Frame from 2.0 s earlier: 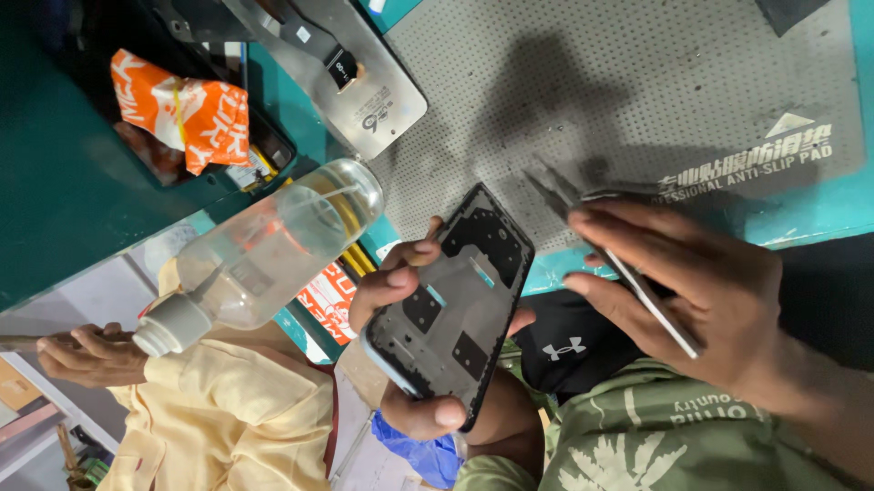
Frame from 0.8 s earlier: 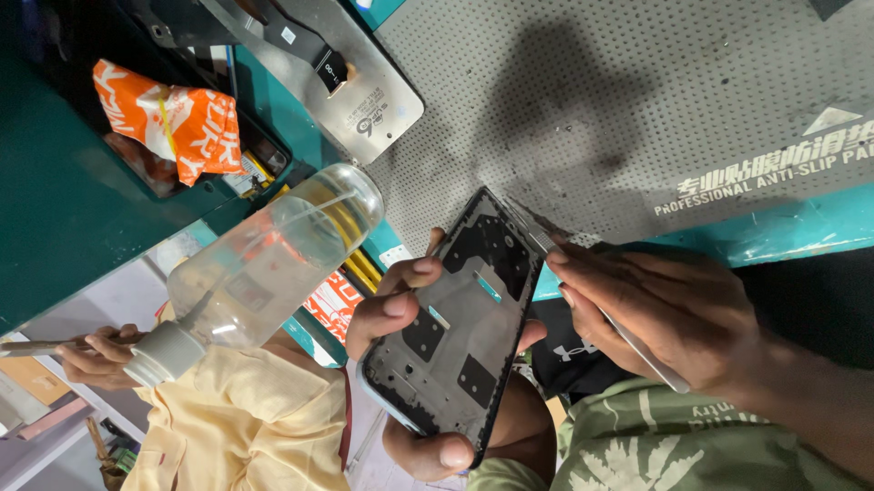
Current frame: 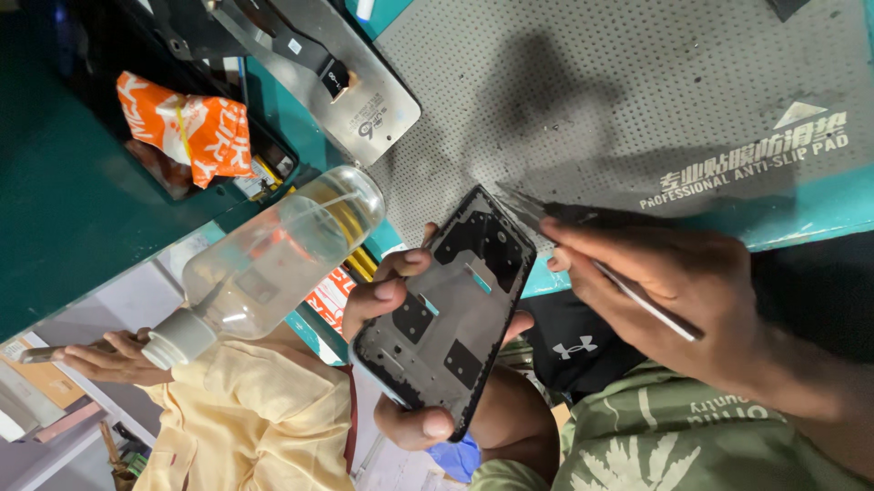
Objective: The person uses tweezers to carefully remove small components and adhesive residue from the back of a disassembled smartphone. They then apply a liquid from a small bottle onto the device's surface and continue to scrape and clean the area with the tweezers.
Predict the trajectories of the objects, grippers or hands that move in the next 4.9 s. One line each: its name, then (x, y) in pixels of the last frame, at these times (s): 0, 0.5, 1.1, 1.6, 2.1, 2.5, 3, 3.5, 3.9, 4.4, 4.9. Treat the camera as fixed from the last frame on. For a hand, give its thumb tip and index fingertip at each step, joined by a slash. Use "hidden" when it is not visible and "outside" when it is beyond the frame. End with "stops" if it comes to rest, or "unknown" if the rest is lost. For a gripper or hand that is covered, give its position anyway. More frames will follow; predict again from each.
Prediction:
disassembled smartphone frame: (445, 311) (448, 314) (451, 315) (452, 317) (447, 322) (450, 324) (454, 322) (449, 313) (445, 317) (435, 322) (434, 328)
metal tweezers: (598, 265) (601, 270) (603, 271) (598, 270) (611, 248) (613, 242) (626, 228) (615, 255) (605, 273) (627, 243) (603, 244)
left hand: (448, 419)/(384, 287) (450, 422)/(391, 291) (454, 422)/(395, 297) (457, 423)/(401, 297) (450, 425)/(388, 301) (449, 424)/(390, 303) (449, 423)/(398, 293) (465, 388)/(389, 288) (443, 408)/(384, 295) (425, 422)/(368, 308) (428, 429)/(369, 310)
right hand: (566, 267)/(557, 221) (563, 272)/(558, 226) (565, 273)/(563, 231) (563, 271)/(561, 229) (573, 254)/(555, 205) (573, 250)/(556, 205) (583, 245)/(566, 200) (578, 271)/(557, 215) (568, 279)/(554, 213) (512, 251)/(490, 203) (493, 237)/(480, 207)

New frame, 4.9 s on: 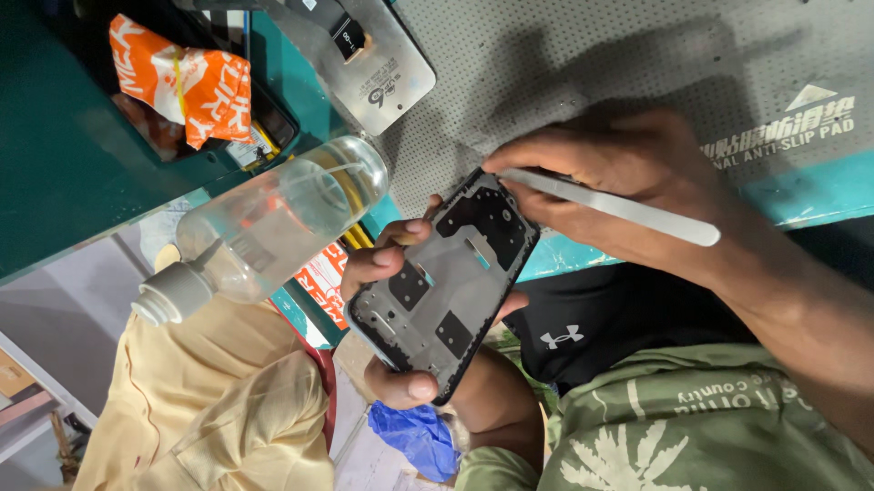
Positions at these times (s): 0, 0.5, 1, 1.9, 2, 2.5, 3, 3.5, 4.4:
disassembled smartphone frame: (445, 284) (414, 255) (442, 269) (456, 277) (455, 276) (449, 277) stops
metal tweezers: (604, 203) (611, 160) (619, 157) (596, 168) (609, 162) (602, 165) (590, 182) (562, 130) (618, 108)
left hand: (435, 382)/(385, 263) (340, 327)/(344, 212) (422, 350)/(389, 220) (452, 352)/(409, 245) (451, 353)/(407, 245) (451, 351)/(400, 246) (451, 351)/(401, 241) (509, 311)/(414, 291) (497, 321)/(395, 231)
right hand: (503, 199)/(493, 169) (506, 182)/(517, 156) (525, 164)/(517, 152) (511, 188)/(510, 157) (508, 183)/(510, 156) (504, 187)/(508, 158) (506, 193)/(503, 167) (495, 175)/(510, 158) (493, 192)/(500, 150)

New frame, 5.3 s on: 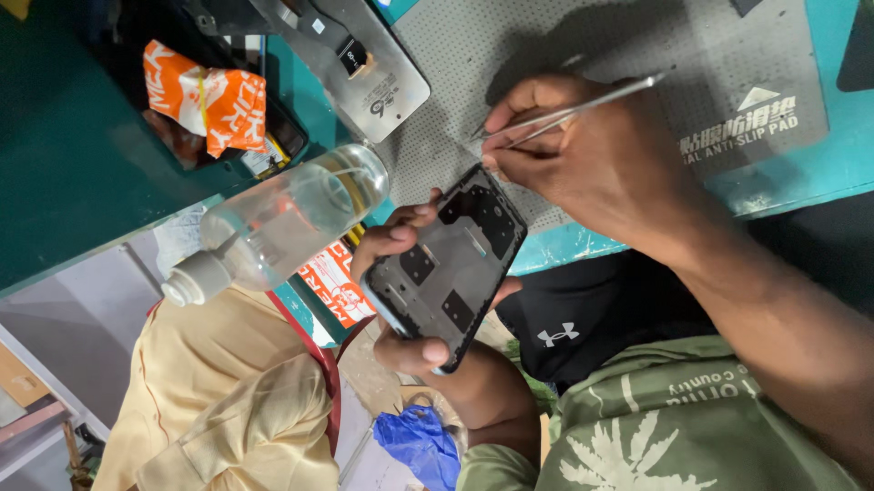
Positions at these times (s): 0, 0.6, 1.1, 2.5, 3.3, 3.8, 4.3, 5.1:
disassembled smartphone frame: (445, 267) (445, 266) (443, 270) (447, 261) (444, 260) (442, 263) (439, 261) (386, 330)
metal tweezers: (569, 110) (570, 101) (545, 88) (551, 90) (555, 88) (550, 94) (548, 87) (531, 17)
left hand: (443, 336)/(403, 245) (444, 341)/(399, 240) (438, 341)/(399, 243) (463, 315)/(400, 217) (486, 309)/(398, 221) (461, 316)/(397, 232) (499, 305)/(398, 229) (343, 383)/(291, 275)
right hand: (491, 159)/(498, 130) (484, 162)/(493, 135) (489, 161)/(497, 135) (500, 165)/(514, 137) (494, 165)/(507, 135) (490, 169)/(499, 141) (499, 172)/(509, 140) (532, 90)/(546, 29)

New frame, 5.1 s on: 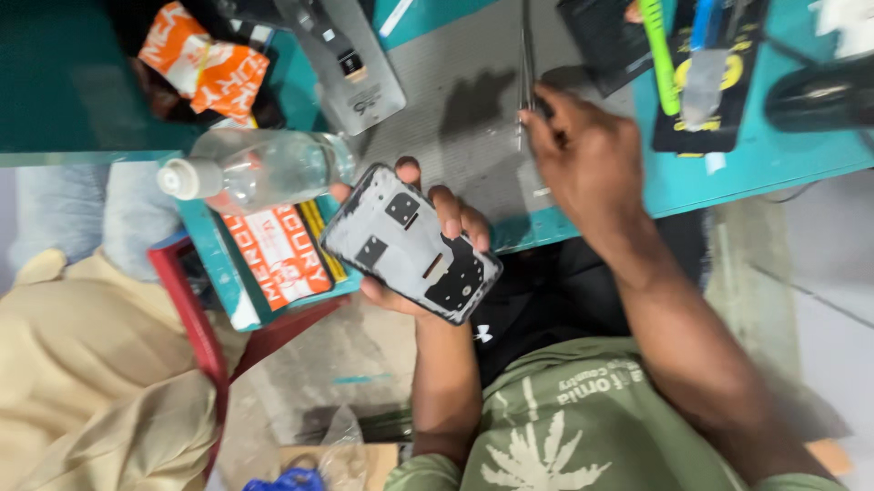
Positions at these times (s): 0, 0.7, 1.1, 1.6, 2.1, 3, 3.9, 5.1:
disassembled smartphone frame: (410, 245) (423, 272) (385, 239) (406, 238) (414, 232) (403, 238) (386, 243) (414, 228)
metal tweezers: (526, 75) (516, 75) (516, 75) (516, 75) (516, 75) (516, 75) (516, 75) (496, 66)
green and black toothbrush: (657, 48) (681, 120) (638, 256) (616, 250) (641, 230) (649, 197) outside outside
left hand: (364, 287)/(340, 192) (357, 270)/(360, 192) (319, 248)/(321, 155) (349, 249)/(353, 150) (359, 241)/(360, 142) (351, 253)/(356, 155) (451, 280)/(339, 267) (441, 258)/(397, 199)
right hand: (521, 115)/(534, 82) (659, 121)/(645, 79) (572, 292)/(548, 274) (534, 292)/(509, 286) (552, 273)/(527, 260) (547, 250)/(528, 246) (490, 105)/(517, 55) (467, 149)/(476, 112)

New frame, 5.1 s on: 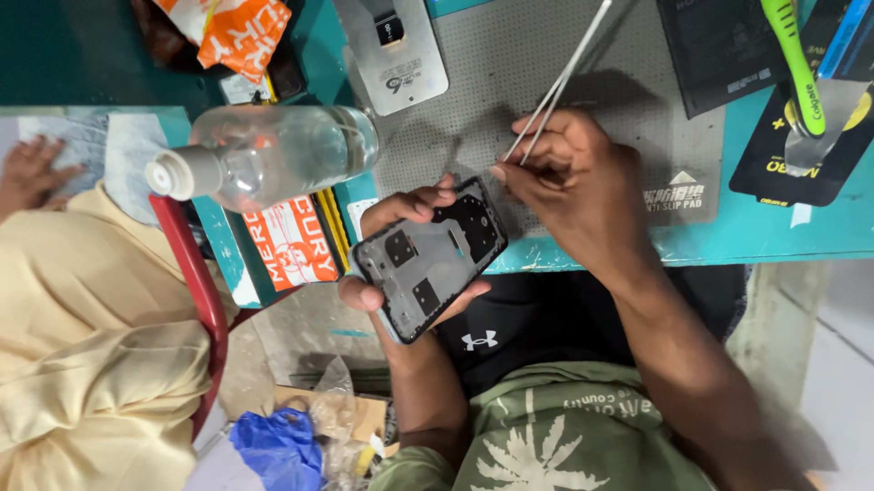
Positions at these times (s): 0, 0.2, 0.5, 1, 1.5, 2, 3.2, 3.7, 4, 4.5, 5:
disassembled smartphone frame: (430, 258) (434, 258) (438, 258) (437, 263) (441, 307) (435, 312) (442, 321) (441, 307) (429, 292) (436, 287) (439, 284)
metal tweezers: (559, 85) (547, 95) (539, 104) (567, 91) (589, 125) (631, 118) (627, 151) (623, 147) (618, 138) (555, 132) (565, 128)
left hand: (455, 297)/(416, 220) (389, 299)/(426, 220) (408, 300)/(432, 217) (495, 293)/(424, 230) (494, 323)/(397, 329) (493, 327)/(394, 335) (498, 334)/(410, 346) (496, 322)/(415, 332) (489, 309)/(400, 313) stops
right hand: (501, 168)/(522, 129) (496, 165)/(522, 130) (492, 168)/(520, 126) (501, 172)/(530, 126) (513, 198)/(544, 143) (534, 187)/(583, 128) (525, 195)/(582, 149) (555, 167)/(568, 120) (546, 171)/(542, 139) (493, 180)/(512, 142) (490, 179)/(519, 138)

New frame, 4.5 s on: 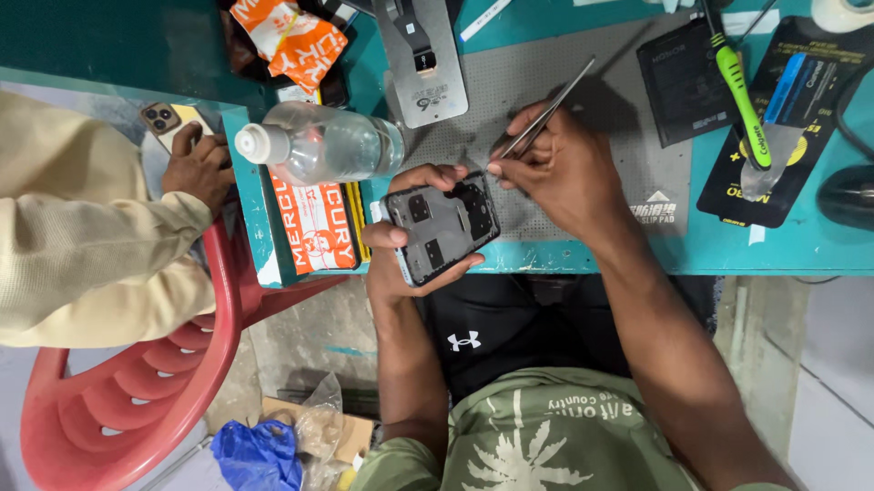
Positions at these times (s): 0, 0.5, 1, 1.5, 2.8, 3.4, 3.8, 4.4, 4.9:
disassembled smartphone frame: (441, 226) (444, 224) (441, 226) (446, 226) (447, 226) (425, 245) (387, 253) (316, 327) (291, 345)
metal tweezers: (546, 112) (552, 105) (550, 106) (539, 110) (537, 118) (569, 122) (510, 147) (510, 147) hidden
dark brown glass bottle: (849, 198) (849, 198) (849, 198) (849, 198) (849, 198) (849, 198) (849, 198) (646, 348) (637, 339)
left hand: (486, 260)/(407, 228) (488, 259)/(410, 230) (487, 257)/(411, 229) (492, 263)/(416, 229) (491, 263)/(419, 226) (369, 263)/(418, 164) (334, 289)/(443, 179) (295, 441)/(414, 214) (279, 456)/(379, 242)
right hand: (495, 157)/(512, 127) (492, 156)/(518, 124) (492, 156)/(518, 123) (490, 157)/(510, 127) (490, 165)/(511, 138) (557, 151)/(594, 123) (805, 222)/outside (624, 314)/(646, 341) (635, 328)/(586, 333)

